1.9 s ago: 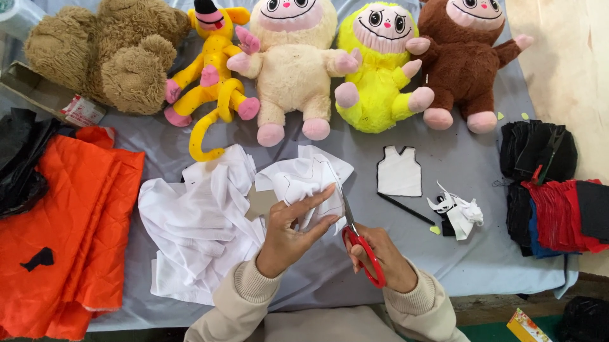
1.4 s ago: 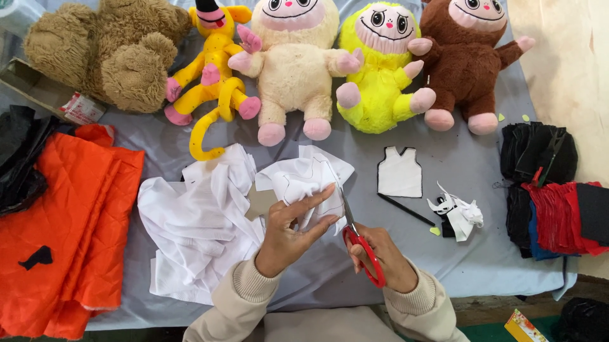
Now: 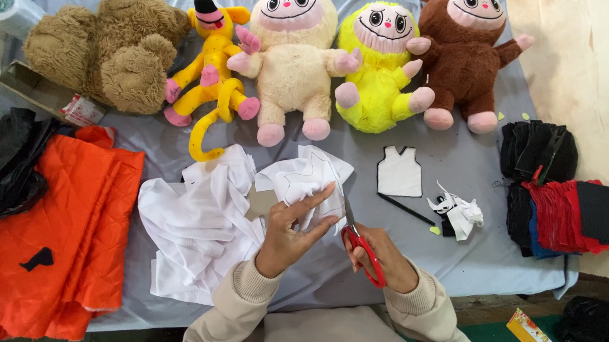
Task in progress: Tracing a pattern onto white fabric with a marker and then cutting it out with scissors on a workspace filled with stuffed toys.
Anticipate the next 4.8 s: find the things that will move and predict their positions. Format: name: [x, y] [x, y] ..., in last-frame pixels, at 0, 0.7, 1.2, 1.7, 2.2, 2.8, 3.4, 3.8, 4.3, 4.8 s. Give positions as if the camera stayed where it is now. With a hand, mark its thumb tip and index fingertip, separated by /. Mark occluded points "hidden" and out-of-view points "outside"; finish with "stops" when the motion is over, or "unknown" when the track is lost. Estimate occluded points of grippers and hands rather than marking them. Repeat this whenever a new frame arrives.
left hand: [339, 219]/[330, 187] [341, 224]/[336, 190] [341, 224]/[335, 189] [342, 223]/[334, 188] [342, 224]/[335, 189] [344, 227]/[336, 188] [347, 231]/[342, 191] stops

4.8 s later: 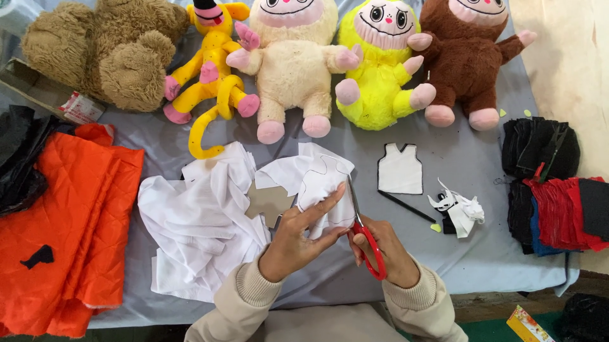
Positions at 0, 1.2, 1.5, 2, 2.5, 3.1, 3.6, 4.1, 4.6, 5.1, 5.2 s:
red-handled scissors: [361, 225] [362, 223] [362, 223] [362, 222] [382, 213] [371, 225] [360, 236] [352, 236] [356, 235] [354, 229] [355, 229]
left hand: [347, 230]/[342, 190] [345, 234]/[348, 193] [344, 235]/[349, 192] [346, 233]/[349, 190] [342, 227]/[341, 190] [327, 204]/[325, 183] [326, 202]/[321, 172] [323, 201]/[311, 167] [328, 207]/[317, 177] [332, 210]/[321, 179] [332, 209]/[323, 179]
right hand: [356, 237]/[351, 246] [356, 233]/[350, 243] [355, 231]/[352, 244] [354, 229]/[354, 244] [346, 222]/[360, 215] [330, 236]/[345, 230] [324, 247]/[340, 244] [358, 252]/[339, 249] [364, 247]/[343, 250] [356, 237]/[341, 244] [356, 237]/[342, 244]

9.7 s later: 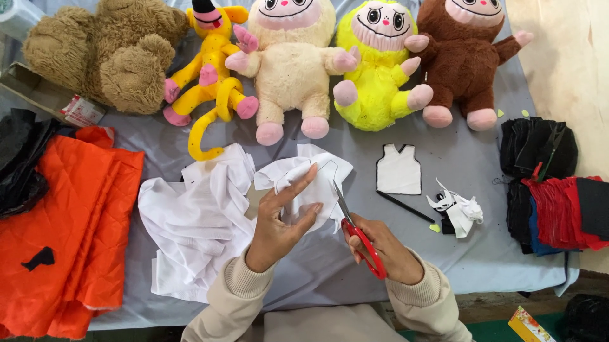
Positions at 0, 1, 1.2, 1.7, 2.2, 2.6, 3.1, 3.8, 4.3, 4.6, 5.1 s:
left hand: [321, 205]/[316, 170] [321, 205]/[315, 168] [322, 205]/[315, 168] [328, 211]/[321, 174] [331, 215]/[325, 178] [332, 215]/[322, 181] [333, 217]/[320, 180] [334, 217]/[315, 182] [334, 215]/[314, 185] stops
right hand: [350, 235]/[345, 243] [348, 232]/[349, 245] [348, 232]/[346, 245] [351, 235]/[341, 241] [354, 235]/[340, 242] [351, 234]/[337, 243] [350, 233]/[338, 245] [348, 232]/[336, 247] [349, 235]/[337, 246] [347, 235]/[333, 243] [346, 235]/[332, 242]

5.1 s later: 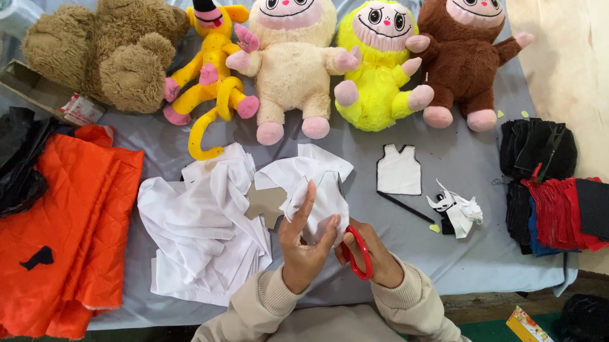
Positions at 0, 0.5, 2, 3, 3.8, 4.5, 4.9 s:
red-handled scissors: [353, 237] [353, 238] [353, 237] [360, 231] [360, 227] stops
left hand: [338, 216]/[311, 188] [338, 218]/[312, 189] [338, 218]/[313, 189] [327, 216]/[327, 184] stops
right hand: [347, 235]/[332, 242] [346, 234]/[336, 243] [347, 234]/[335, 246] [368, 241]/[353, 251] [364, 236]/[345, 245] [363, 231]/[343, 243] [366, 230]/[344, 241]

